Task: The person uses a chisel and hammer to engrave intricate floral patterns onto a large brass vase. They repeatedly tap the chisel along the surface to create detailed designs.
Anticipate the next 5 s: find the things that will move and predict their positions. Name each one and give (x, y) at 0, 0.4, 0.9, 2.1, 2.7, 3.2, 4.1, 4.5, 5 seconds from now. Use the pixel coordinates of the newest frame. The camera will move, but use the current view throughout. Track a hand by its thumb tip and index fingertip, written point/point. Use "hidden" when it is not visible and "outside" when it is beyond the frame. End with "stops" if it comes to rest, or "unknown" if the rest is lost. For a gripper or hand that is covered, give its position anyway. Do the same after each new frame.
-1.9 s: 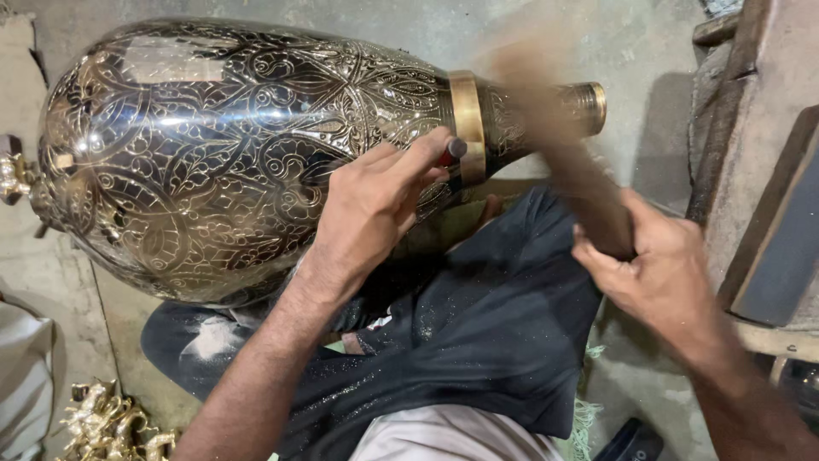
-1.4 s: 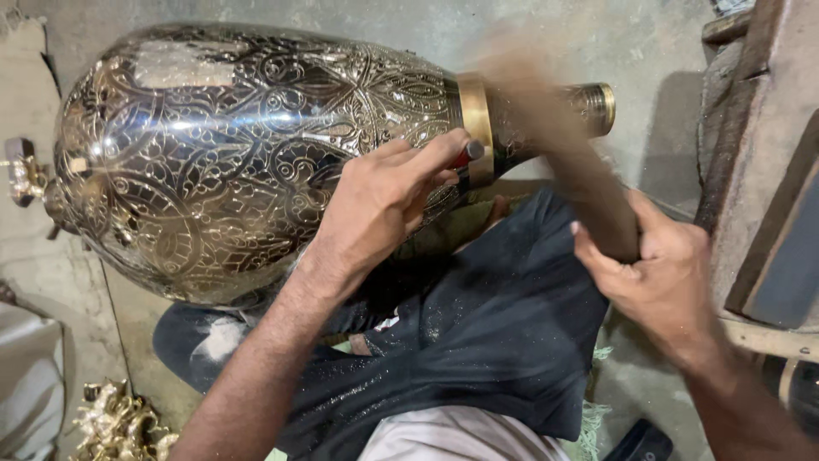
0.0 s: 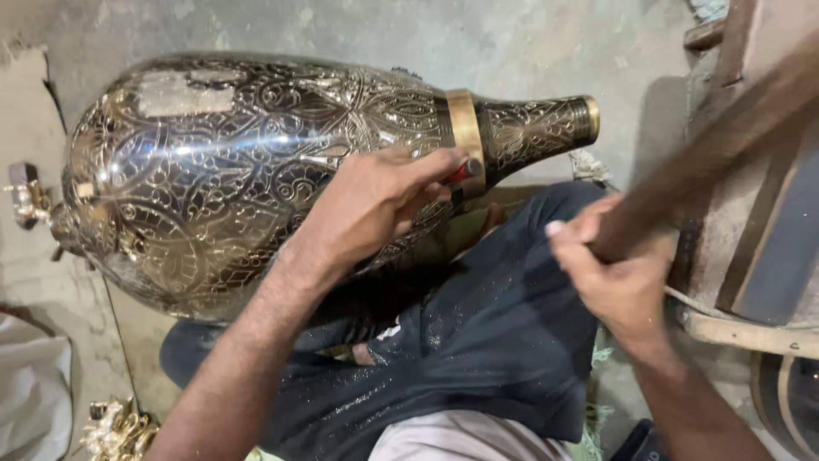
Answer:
red-handled metal chisel: (462, 172) (464, 173) (453, 185) (472, 196) (466, 210) (467, 209) (449, 210) (453, 214) (456, 217)
wooden stick mallet: (710, 156) (556, 153) (527, 201) (576, 205) (618, 203) (559, 211) (596, 221) (582, 233) (612, 216)
left hand: (442, 189)/(456, 163) (447, 191)/(458, 165) (448, 196)/(462, 172) (441, 208)/(476, 181) (442, 225)/(474, 196) (442, 203)/(472, 197) (428, 215)/(444, 206) (427, 222)/(441, 218) (415, 218)/(450, 207)
right hand: (555, 235)/(574, 235) (552, 231)/(573, 228) (541, 245)/(547, 221) (543, 246)/(559, 236) (549, 248)/(565, 248) (540, 273)/(555, 258) (559, 260)/(570, 237) (557, 264)/(570, 237) (558, 262)/(576, 245)

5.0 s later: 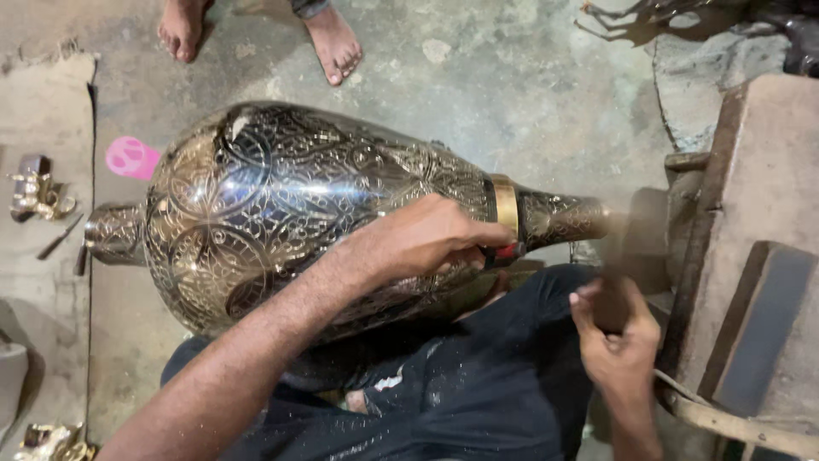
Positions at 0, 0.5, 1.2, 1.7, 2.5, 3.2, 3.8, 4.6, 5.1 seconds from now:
red-handled metal chisel: (504, 251) (493, 244) (487, 244) (494, 246) (496, 253) (498, 252) (496, 258) (479, 213) (413, 224)
wooden stick mallet: (622, 269) (529, 253) (535, 244) (620, 253) (642, 264) (563, 271) (619, 297) (588, 305) (545, 252)
left hand: (470, 248)/(500, 243) (470, 244)/(508, 228) (462, 239)/(498, 221) (472, 252)/(495, 237) (472, 255)/(506, 237) (476, 261)/(511, 242) (476, 265)/(505, 253) (453, 212)/(480, 211) (410, 241)/(414, 211)
right hand: (575, 301)/(591, 289) (544, 317)/(551, 290) (559, 302)/(572, 288) (556, 294)/(574, 283) (562, 289)/(573, 286) (569, 293)/(577, 279) (569, 310)/(582, 309) (569, 320)/(581, 321) (532, 329)/(542, 305)

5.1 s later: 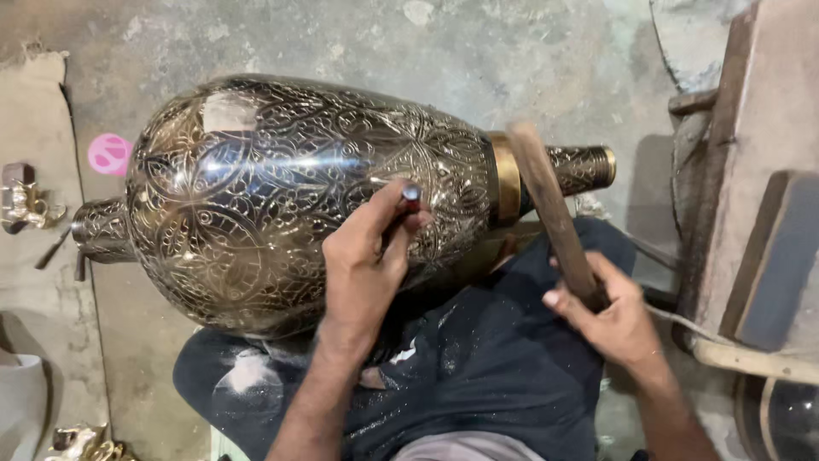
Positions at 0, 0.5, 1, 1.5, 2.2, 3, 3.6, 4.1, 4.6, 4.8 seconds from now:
red-handled metal chisel: (409, 199) (406, 208) hidden hidden (401, 214) (416, 201) (410, 212) stops
wooden stick mallet: (554, 215) (505, 190) (456, 202) (400, 189) (469, 169) (505, 165) (480, 184) (493, 180) (450, 206) (462, 198)
left hand: (409, 218)/(409, 184) (415, 211)/(405, 187) (409, 212)/(402, 200) (407, 218)/(407, 206) (409, 216)/(403, 196) (415, 217)/(415, 186) (416, 215)/(411, 209) (413, 216)/(407, 198) (400, 224)/(401, 208) (405, 225)/(401, 206)
right hand: (549, 298)/(557, 271) (576, 251)/(584, 217) (570, 214)/(558, 191) (535, 210)/(531, 186) (546, 224)/(558, 193) (538, 246)/(552, 215) (582, 225)/(578, 198) (575, 217)/(581, 194) (563, 215)/(556, 192) (573, 223)/(568, 198)

